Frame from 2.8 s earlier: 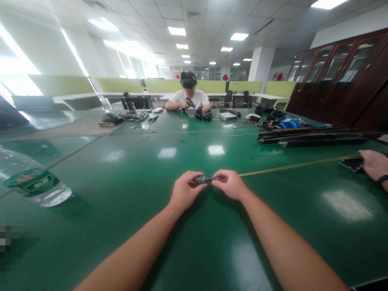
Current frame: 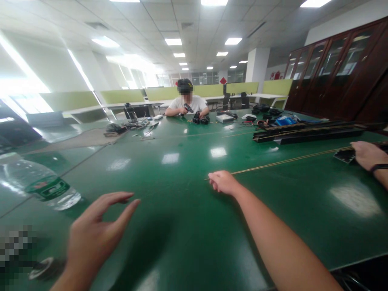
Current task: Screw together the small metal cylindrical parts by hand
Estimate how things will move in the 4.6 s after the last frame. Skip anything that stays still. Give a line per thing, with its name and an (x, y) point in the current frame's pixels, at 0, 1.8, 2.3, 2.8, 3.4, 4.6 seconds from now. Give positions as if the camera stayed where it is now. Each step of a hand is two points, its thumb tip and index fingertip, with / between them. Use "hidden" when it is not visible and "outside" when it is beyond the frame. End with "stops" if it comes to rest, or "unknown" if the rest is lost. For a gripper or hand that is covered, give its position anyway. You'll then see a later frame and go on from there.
small metal cylindrical part: (47, 268) (47, 268) (87, 233) (117, 207) (199, 185) (201, 179)
right hand: (209, 176)/(211, 185) (207, 186)/(208, 186) (206, 186)/(208, 186) (206, 187)/(208, 186) (210, 191)/(208, 191) (212, 183)/(208, 181)

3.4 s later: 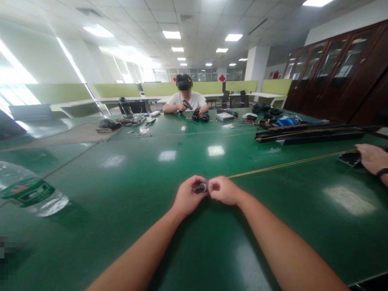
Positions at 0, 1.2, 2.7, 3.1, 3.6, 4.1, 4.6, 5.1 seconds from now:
left hand: (206, 192)/(206, 184) (208, 188)/(203, 176) (206, 193)/(207, 182) (206, 193)/(207, 182) (207, 193)/(207, 182) (206, 192)/(206, 182) stops
right hand: (213, 195)/(211, 195) (214, 187)/(210, 184) (211, 189)/(210, 189) (212, 189)/(209, 188) (213, 188)/(209, 187) (214, 188)/(210, 187) (212, 188)/(212, 187) (214, 187)/(214, 185)

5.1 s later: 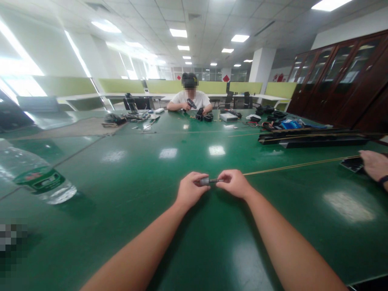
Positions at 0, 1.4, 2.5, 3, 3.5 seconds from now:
small metal cylindrical part: (206, 182) (195, 172) hidden hidden outside
left hand: (209, 187)/(209, 177) (204, 175)/(198, 172) unknown
right hand: (218, 184)/(218, 183) (223, 174)/(225, 186) (219, 177)/(223, 188) (220, 177)/(223, 188) (216, 178)/(218, 181)

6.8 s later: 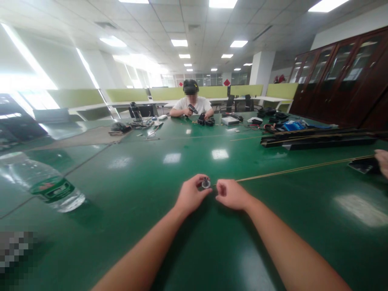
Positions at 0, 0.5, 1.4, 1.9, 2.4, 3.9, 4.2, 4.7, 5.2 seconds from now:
long thin yellow wire: (295, 169) (287, 168) (281, 168) (283, 168) stops
right hand: (218, 197)/(220, 195) (217, 199)/(217, 197) (215, 200)/(218, 198) (214, 199)/(214, 197) (213, 196)/(212, 193) (215, 190)/(212, 188) (215, 190)/(213, 188) stops

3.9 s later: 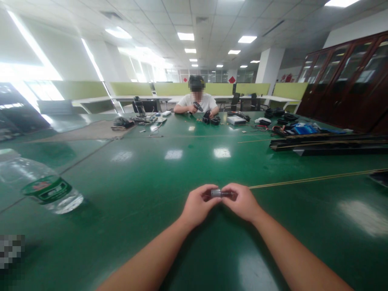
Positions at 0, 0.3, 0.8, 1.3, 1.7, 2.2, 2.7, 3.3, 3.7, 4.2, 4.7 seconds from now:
small metal cylindrical part: (216, 193) (217, 193) (217, 193) (216, 193) (216, 192) (215, 190) (213, 189) (203, 181) (185, 191) (133, 229) outside
long thin yellow wire: (306, 179) (306, 180) (306, 180) (307, 180) (307, 180) (307, 180) (309, 179) (310, 180) (316, 177) (321, 179) (323, 178)
left hand: (221, 199)/(219, 189) (221, 199)/(219, 189) (221, 199)/(219, 189) (221, 199)/(218, 188) (220, 198)/(218, 188) (220, 195)/(217, 186) (219, 194)/(216, 185) (210, 185)/(204, 177) (194, 200)/(187, 189) unknown
right hand: (224, 198)/(221, 195) (224, 198)/(221, 196) (225, 198)/(223, 196) (226, 197)/(224, 196) (226, 197)/(225, 195) (228, 194)/(228, 194) (230, 191)/(230, 192) (231, 183)/(234, 196) (227, 185)/(233, 198) (226, 186)/(232, 199) (223, 193)/(224, 199)

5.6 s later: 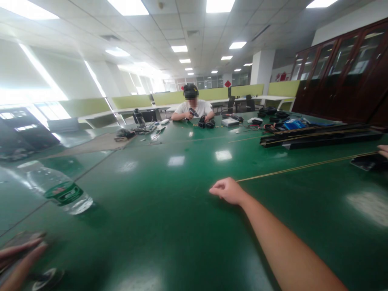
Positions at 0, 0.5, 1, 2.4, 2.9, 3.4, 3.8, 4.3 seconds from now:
small metal cylindrical part: (47, 280) (47, 280) hidden (208, 181) (211, 181) (193, 195) (196, 197) (200, 202)
right hand: (211, 191)/(212, 193) (212, 192)/(213, 193) (208, 196)/(206, 186) (195, 215)/(188, 194) (209, 202)/(194, 192) (209, 201)/(202, 185) (206, 202)/(202, 195) (205, 204)/(203, 203)

